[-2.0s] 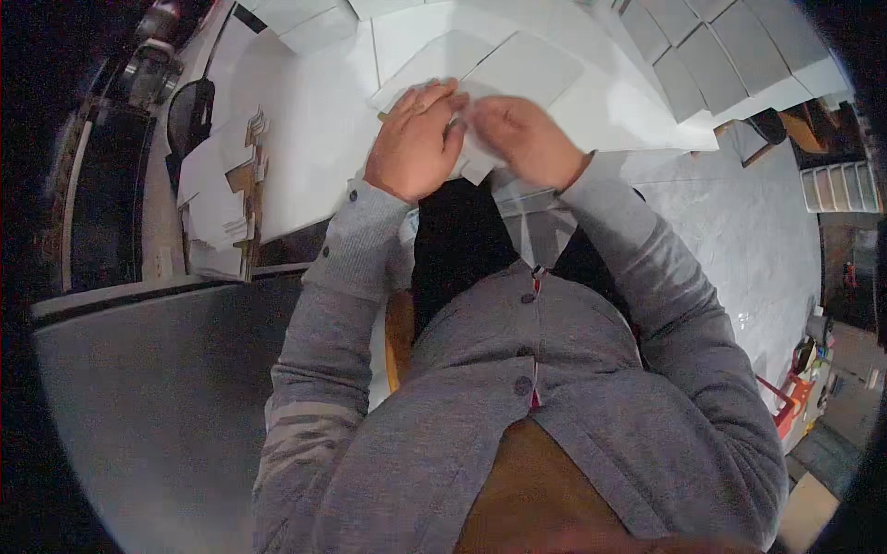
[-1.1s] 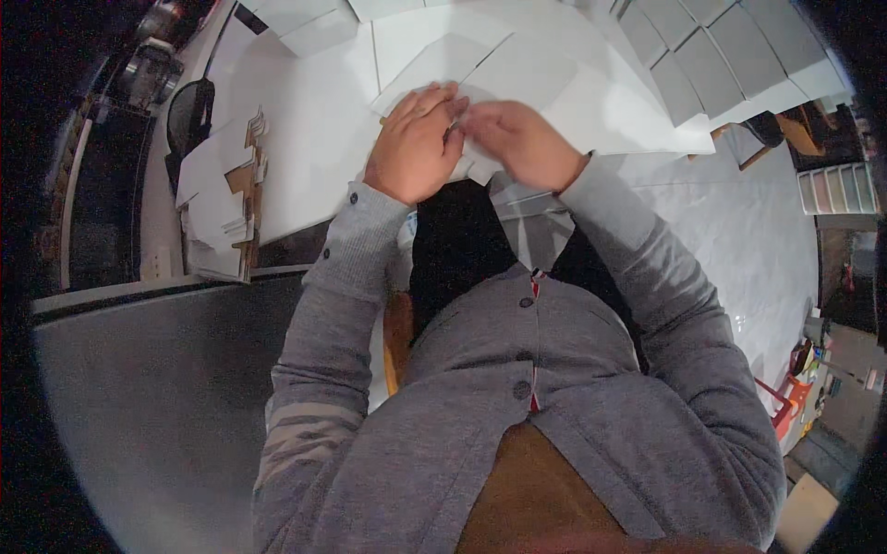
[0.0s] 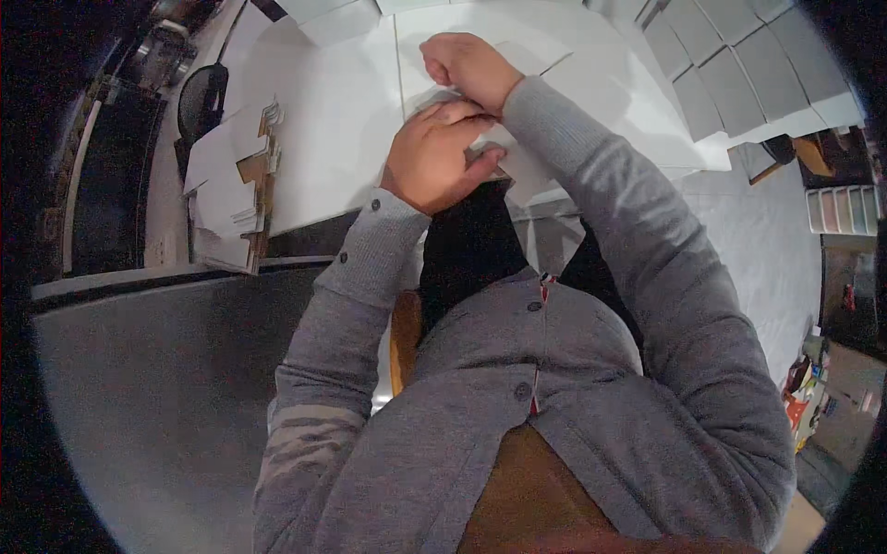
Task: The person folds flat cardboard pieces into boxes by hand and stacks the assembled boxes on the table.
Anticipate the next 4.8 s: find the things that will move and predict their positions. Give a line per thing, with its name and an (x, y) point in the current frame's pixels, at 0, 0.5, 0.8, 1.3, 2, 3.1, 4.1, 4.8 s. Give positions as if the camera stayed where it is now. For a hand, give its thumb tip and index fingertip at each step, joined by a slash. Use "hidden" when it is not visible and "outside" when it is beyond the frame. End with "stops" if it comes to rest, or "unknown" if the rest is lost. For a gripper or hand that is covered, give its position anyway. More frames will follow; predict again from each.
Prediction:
white cardboard box: (510, 114) (504, 116) (516, 115) (521, 115) (508, 115) (542, 131) (512, 176) (493, 187)
left hand: (494, 151)/(492, 121) (498, 153)/(493, 123) (507, 148)/(504, 115) (510, 147)/(509, 114) (497, 153)/(496, 122) (492, 140)/(473, 97) (413, 167)/(429, 150) (449, 209)/(450, 162)
right hand: (429, 62)/(434, 73) (424, 63)/(441, 82) (477, 15)/(478, 25) (473, 24)/(475, 31) (435, 58)/(438, 62) (594, 174)/(619, 149) (591, 197)/(620, 141) (581, 269)/(576, 149)

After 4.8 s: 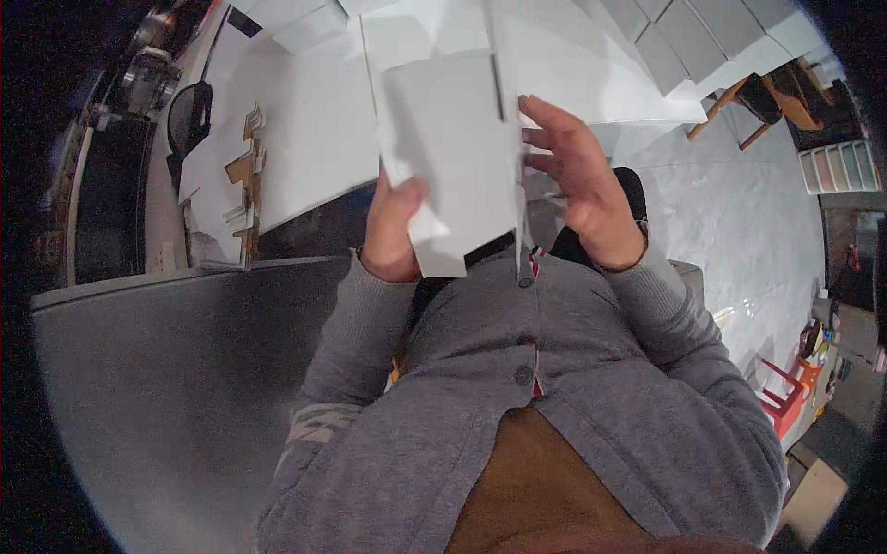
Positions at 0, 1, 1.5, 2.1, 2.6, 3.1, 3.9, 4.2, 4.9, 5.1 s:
white cardboard box: (457, 152) (529, 168) (527, 182) (527, 185) (525, 191) (525, 192) (532, 206) stops
left hand: (419, 180)/(421, 141) (495, 220)/(419, 112) (500, 224)/(457, 111) (503, 232)/(497, 160) (499, 227)/(490, 155) (493, 234)/(478, 156) (490, 224)/(487, 154) (489, 229)/(503, 159) (512, 225)/(512, 175) (517, 228)/(515, 184)
right hand: (547, 213)/(530, 104) (552, 244)/(627, 85) (543, 231)/(560, 118) (549, 234)/(563, 149) (543, 240)/(557, 150) (545, 243)/(557, 155) (565, 245)/(568, 152) (600, 228)/(564, 148) (566, 233)/(559, 167) (565, 230)/(557, 178)

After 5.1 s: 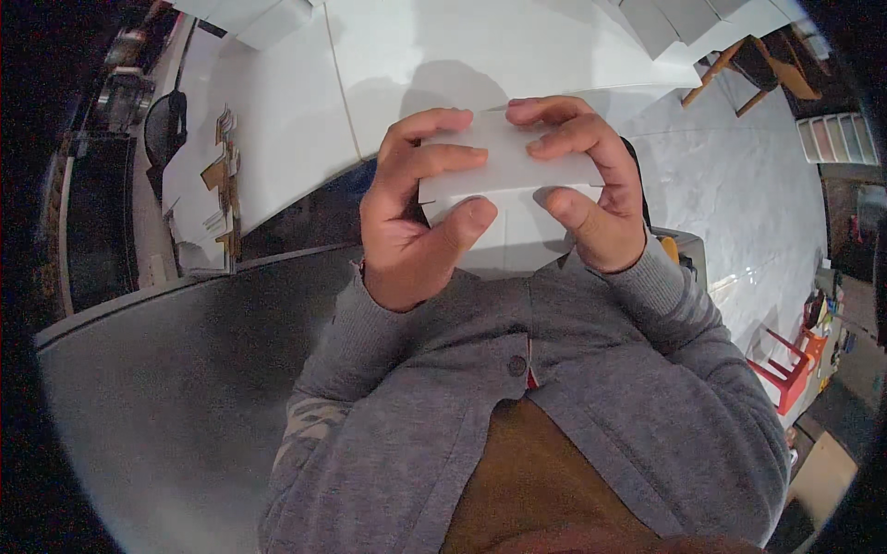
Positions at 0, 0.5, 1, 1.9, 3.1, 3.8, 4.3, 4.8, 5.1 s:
white cardboard box: (509, 188) (507, 186) (507, 182) (511, 195) (472, 167) (452, 47) stops
left hand: (490, 210)/(484, 162) (498, 218)/(468, 126) (506, 224)/(469, 114) (501, 216)/(503, 170) (361, 88)/(431, 99) (386, 22)/(391, 4) (408, 32)/(399, 11) (406, 31)/(401, 8) (397, 32)/(400, 10)
right hand: (543, 209)/(531, 152) (540, 198)/(529, 151) (537, 176)/(535, 137) (531, 192)/(532, 175) (514, 227)/(520, 82) (478, 12)/outside outside (462, 20)/outside (468, 19)/outside

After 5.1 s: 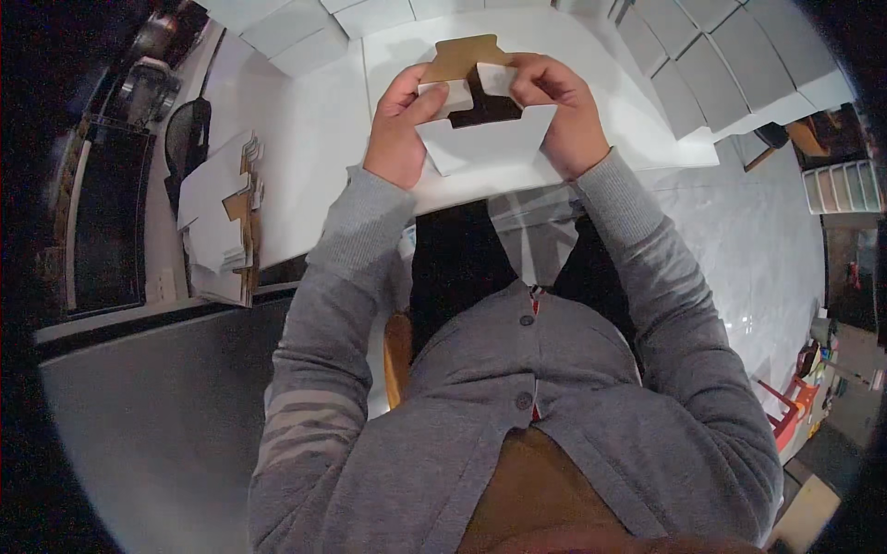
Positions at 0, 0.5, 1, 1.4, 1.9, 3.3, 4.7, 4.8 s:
left hand: (437, 91)/(441, 66) (430, 89)/(434, 66) (448, 103)/(466, 82) (458, 105)/(471, 96) (459, 107)/(467, 96) (466, 113)/(469, 102) stops
right hand: (510, 90)/(511, 68) (504, 107)/(492, 82) (506, 105)/(500, 81) (504, 103)/(506, 84) (428, 163)/(438, 171) (478, 123)/(479, 137) (490, 114)/(489, 127) (462, 123)/(465, 135)

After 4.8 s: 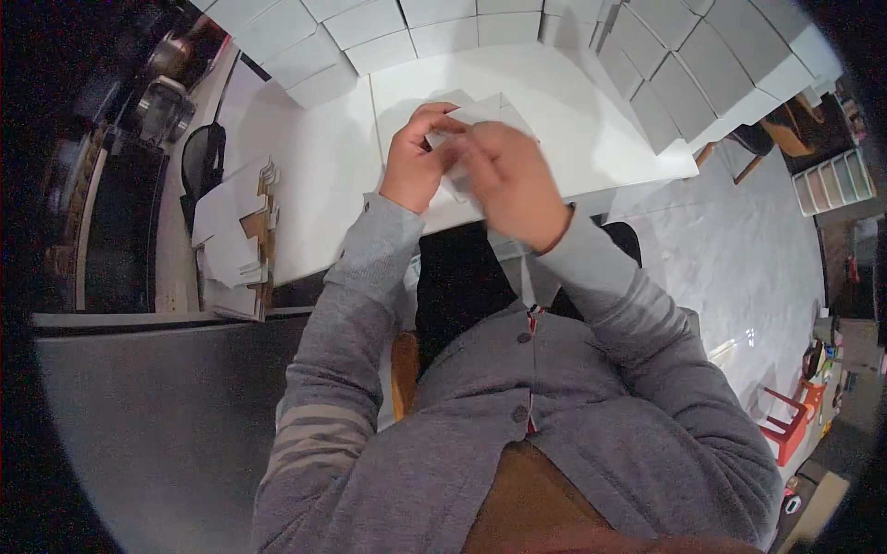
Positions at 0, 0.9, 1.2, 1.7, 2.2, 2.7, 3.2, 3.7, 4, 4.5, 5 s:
left hand: (462, 145)/(463, 131) (459, 143)/(464, 131) (458, 143)/(461, 132) (460, 145)/(462, 130) (462, 142)/(465, 132) (434, 125)/(417, 90) (450, 132)/(459, 119) (475, 153)/(490, 134) stops
right hand: (461, 149)/(464, 160) (478, 142)/(483, 154) (444, 163)/(451, 171) (458, 150)/(459, 157) (511, 104)/(515, 113) (522, 122)/(522, 112) (512, 150)/(532, 168) (519, 139)/(525, 164) (515, 108)/(513, 128) (509, 114)/(509, 135) (500, 131)/(506, 150)

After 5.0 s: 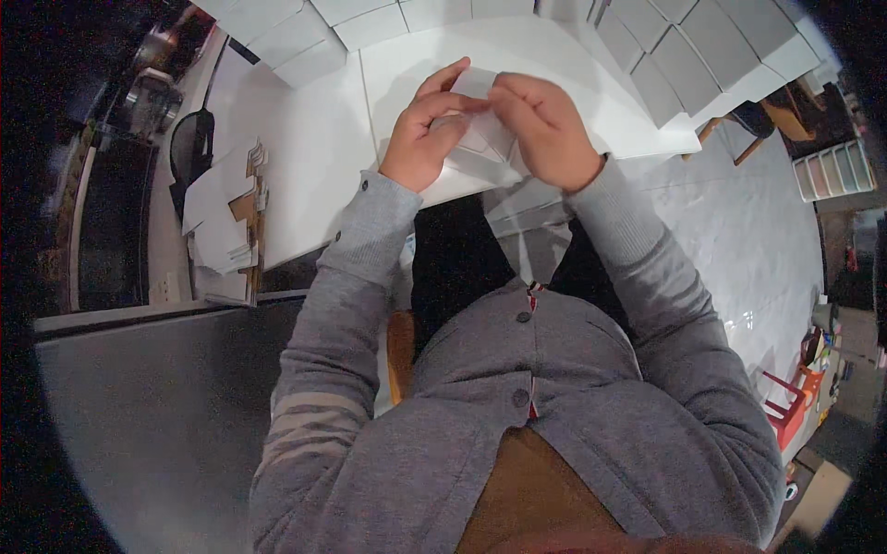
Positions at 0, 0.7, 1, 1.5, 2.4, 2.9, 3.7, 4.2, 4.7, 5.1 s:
right hand: (495, 98)/(501, 118) (496, 100)/(495, 117) (501, 109)/(505, 132) (577, 367)/(545, 342) (648, 461)/(635, 449) (659, 465)/(640, 449) (678, 476)/(657, 457) (676, 524)/(656, 497) (583, 329)/(574, 325) (493, 93)/(497, 119)

